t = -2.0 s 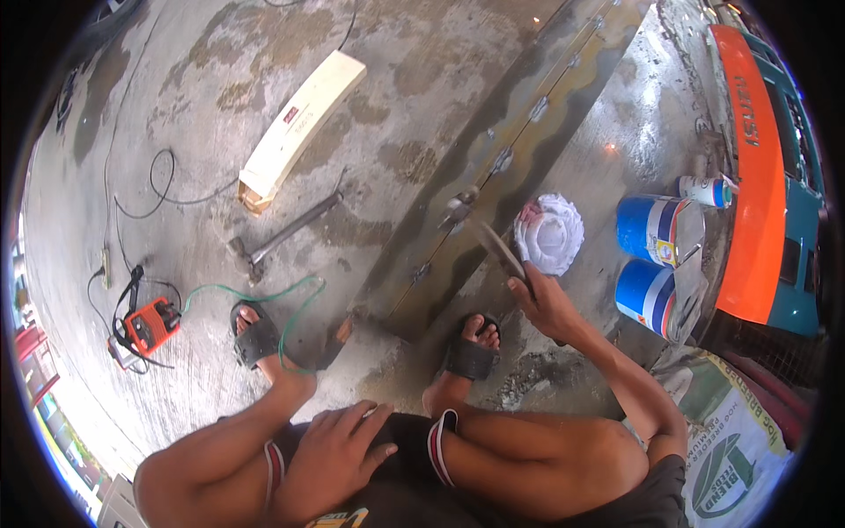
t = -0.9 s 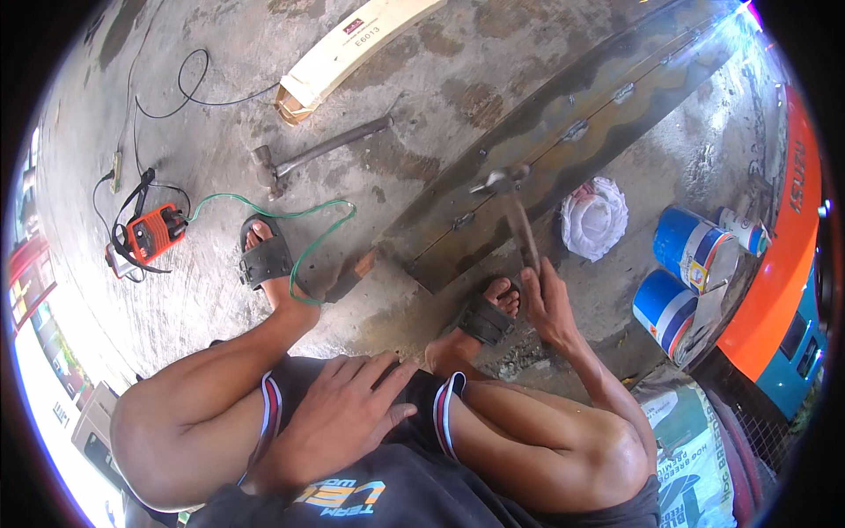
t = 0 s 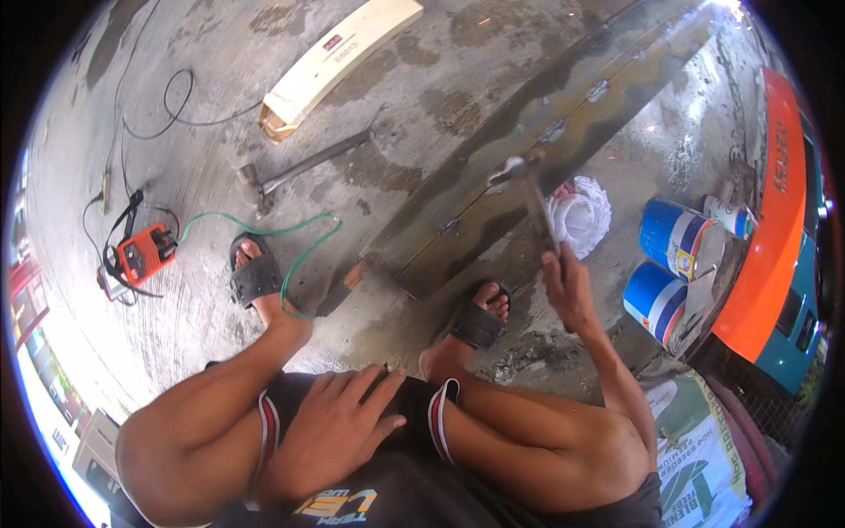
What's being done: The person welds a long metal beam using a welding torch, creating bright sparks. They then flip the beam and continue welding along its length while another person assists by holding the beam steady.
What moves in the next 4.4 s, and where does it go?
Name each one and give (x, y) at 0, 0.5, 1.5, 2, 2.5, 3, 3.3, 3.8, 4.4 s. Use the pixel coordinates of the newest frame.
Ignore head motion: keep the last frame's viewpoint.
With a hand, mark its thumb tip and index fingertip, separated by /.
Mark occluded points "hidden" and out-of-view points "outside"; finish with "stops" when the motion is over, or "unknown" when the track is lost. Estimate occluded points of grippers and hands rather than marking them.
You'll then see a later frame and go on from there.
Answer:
ball-peen hammer: (539, 211) (546, 212) (636, 112) (623, 142) (592, 402) (629, 356) (695, 188) (699, 56) (683, 49)
left hand: (394, 420)/(394, 374) (400, 422)/(400, 374) (384, 408)/(387, 364) (363, 409)/(353, 368) unknown
right hand: (547, 254)/(552, 259) (552, 250)/(560, 255) (644, 149)/(645, 164) (627, 159)/(612, 182) (591, 409)/(576, 428) (637, 329)/(622, 349) (699, 194)/(685, 203) (701, 55)/(683, 64) (684, 49)/(668, 56)

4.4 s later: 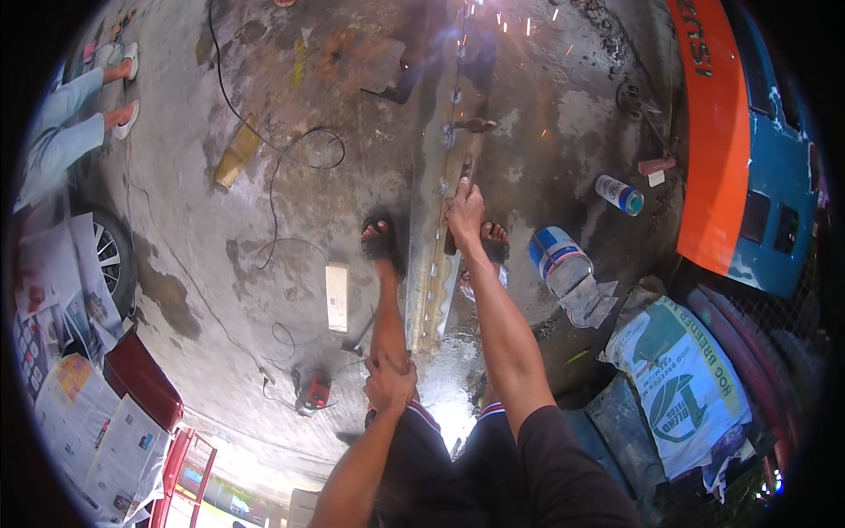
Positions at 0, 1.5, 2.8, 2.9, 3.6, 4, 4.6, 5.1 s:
ball-peen hammer: (467, 161) (452, 178) (463, 160) (472, 147) (473, 128) stops
right hand: (462, 177)/(457, 191) (451, 186)/(435, 200) (461, 172)/(449, 192) (469, 159)/(455, 177) (465, 139)/(453, 157) (460, 143)/(451, 163) (462, 149)/(452, 169) (463, 142)/(453, 161)

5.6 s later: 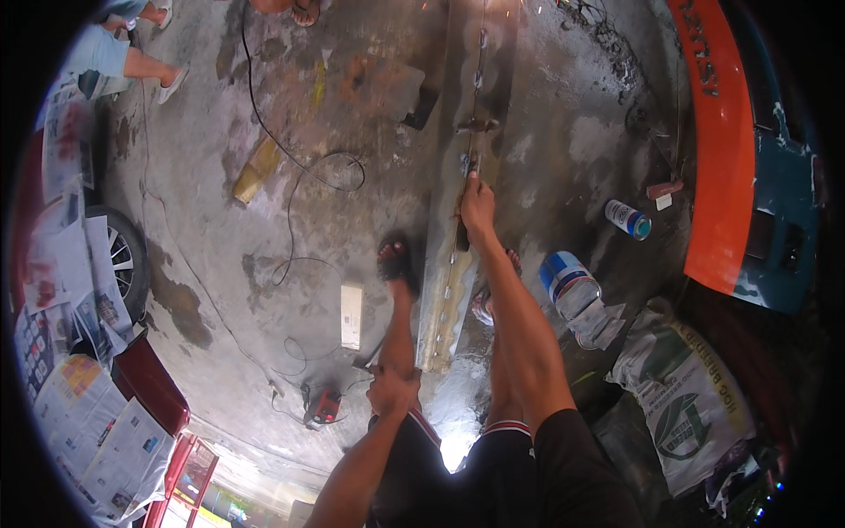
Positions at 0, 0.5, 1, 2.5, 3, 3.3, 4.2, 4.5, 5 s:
ball-peen hammer: (473, 157) (487, 125) (497, 109) (481, 170) (457, 280) (491, 218) (508, 72) (498, 70) (502, 80)
left hand: (418, 372)/(385, 368) (415, 368)/(385, 368) (412, 368)/(383, 368) (413, 373)/(386, 365) (405, 348)/(382, 339) (405, 372)/(363, 356) (398, 348)/(366, 341) (399, 349)/(367, 342) (403, 349)/(372, 346)
right hand: (475, 171)/(465, 189) (490, 137)/(480, 159) (497, 118)/(489, 140) (477, 186)/(468, 206) (459, 282)/(449, 300) (485, 219)/(476, 234) (499, 81)/(490, 98) (492, 85)/(486, 95) (493, 92)/(488, 110)

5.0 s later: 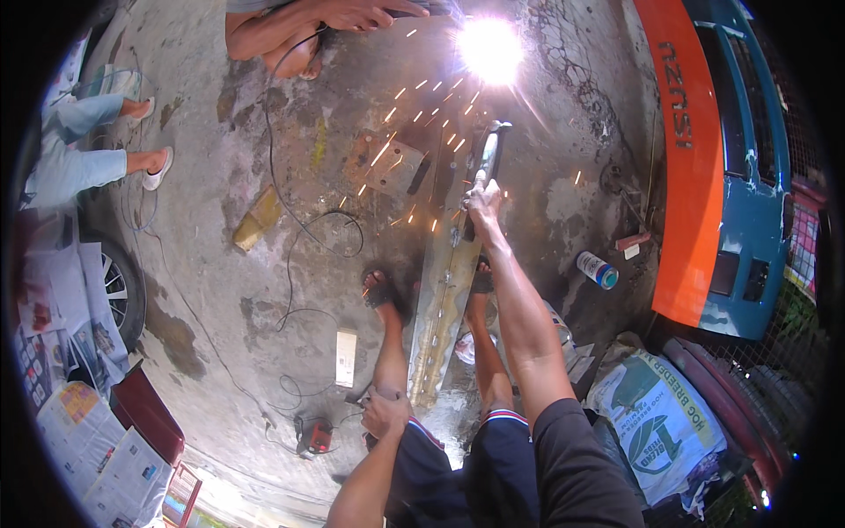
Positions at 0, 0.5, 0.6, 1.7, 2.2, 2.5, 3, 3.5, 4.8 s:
ball-peen hammer: (487, 158) (483, 241) (479, 257) (468, 287) (470, 287) (466, 286) (475, 266) (510, 108) (498, 101)
right hand: (478, 170)/(473, 186) (478, 256)/(477, 268) (478, 275)/(478, 284) (463, 301)/(472, 295) (466, 300)/(474, 293) (463, 301)/(464, 314) (474, 277)/(471, 289) (498, 117)/(488, 131) (485, 112)/(482, 129)

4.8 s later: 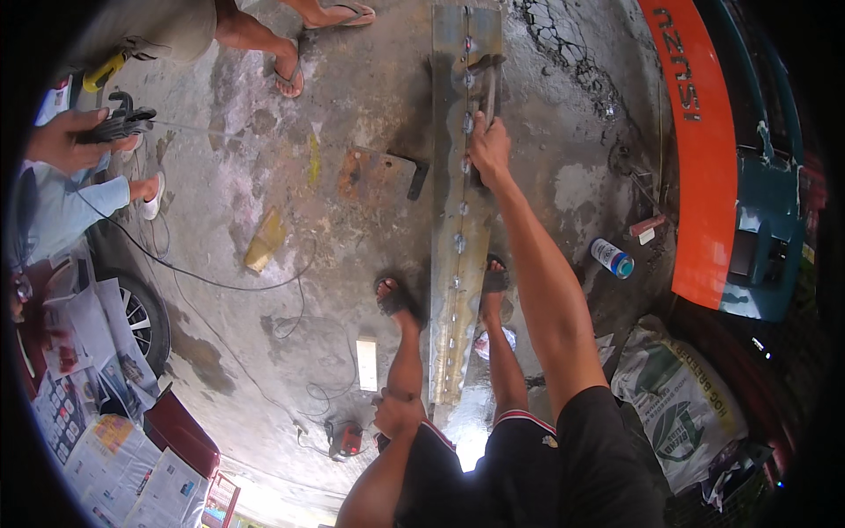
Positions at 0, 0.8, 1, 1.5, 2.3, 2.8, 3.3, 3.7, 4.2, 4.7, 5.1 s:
ball-peen hammer: (488, 99) (545, 239) (556, 229) (539, 190) (553, 190) (550, 196) (529, 246) stops
long welded metal beam: (459, 231) (459, 231) (459, 231) (459, 231) (459, 231) (459, 231) (459, 231) (459, 231) (467, 265) (474, 246) (469, 236)
small gray metal sheet: (585, 357) (585, 357) (585, 357) (585, 357) (585, 357) (508, 333) (587, 347) (574, 337) hidden hidden hidden
left hand: (412, 397)/(387, 396) (418, 366)/(404, 363) (399, 367)/(393, 370) (501, 356)/(498, 354) (528, 322)/(528, 332) (523, 321)/(529, 329) (602, 322)/(599, 330) (519, 336)/(520, 335) (480, 339)/(469, 317) (433, 259)/(429, 258) (434, 231)/(442, 234)
right hand: (477, 112)/(476, 129) (540, 253)/(548, 265) (558, 239)/(567, 241) (568, 190)/(568, 180) (582, 186)/(576, 170) (574, 184)/(569, 172) (516, 197)/(520, 195) (500, 187)/(490, 195) (501, 193)/(486, 200) (498, 199)/(486, 206) (496, 199)/(482, 203)

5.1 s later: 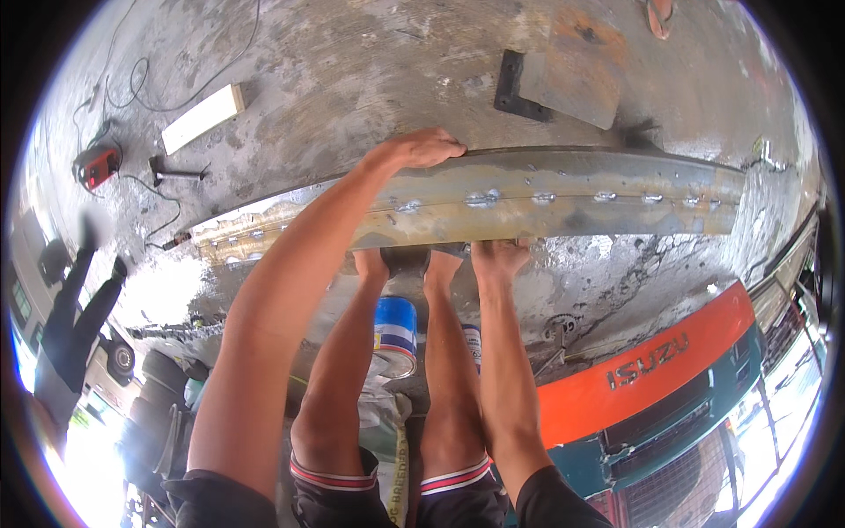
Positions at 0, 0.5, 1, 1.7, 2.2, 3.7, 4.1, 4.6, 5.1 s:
long welded metal beam: (475, 199) (478, 205) (499, 255) (488, 257) (425, 270) (349, 219) (360, 190) (347, 174) (340, 177)
short flat metal bar: hidden hidden hidden hidden hidden (303, 253) (296, 220) (313, 198) (305, 196)
left hand: (469, 146)/(454, 153) (458, 156)/(441, 163) (455, 200)/(434, 209) (447, 203)/(441, 206) (267, 287)/(273, 290) (338, 262)/(334, 263) (322, 235)/(326, 238) (333, 214)/(343, 221) (322, 193)/(332, 207)
right hand: (526, 221)/(514, 202) (525, 230)/(512, 206) (522, 297)/(506, 267) (511, 313)/(498, 285) (519, 308)/(511, 292) (417, 199)/(415, 204) (399, 153)/(406, 158) (412, 134)/(410, 138) (442, 174)/(445, 190)

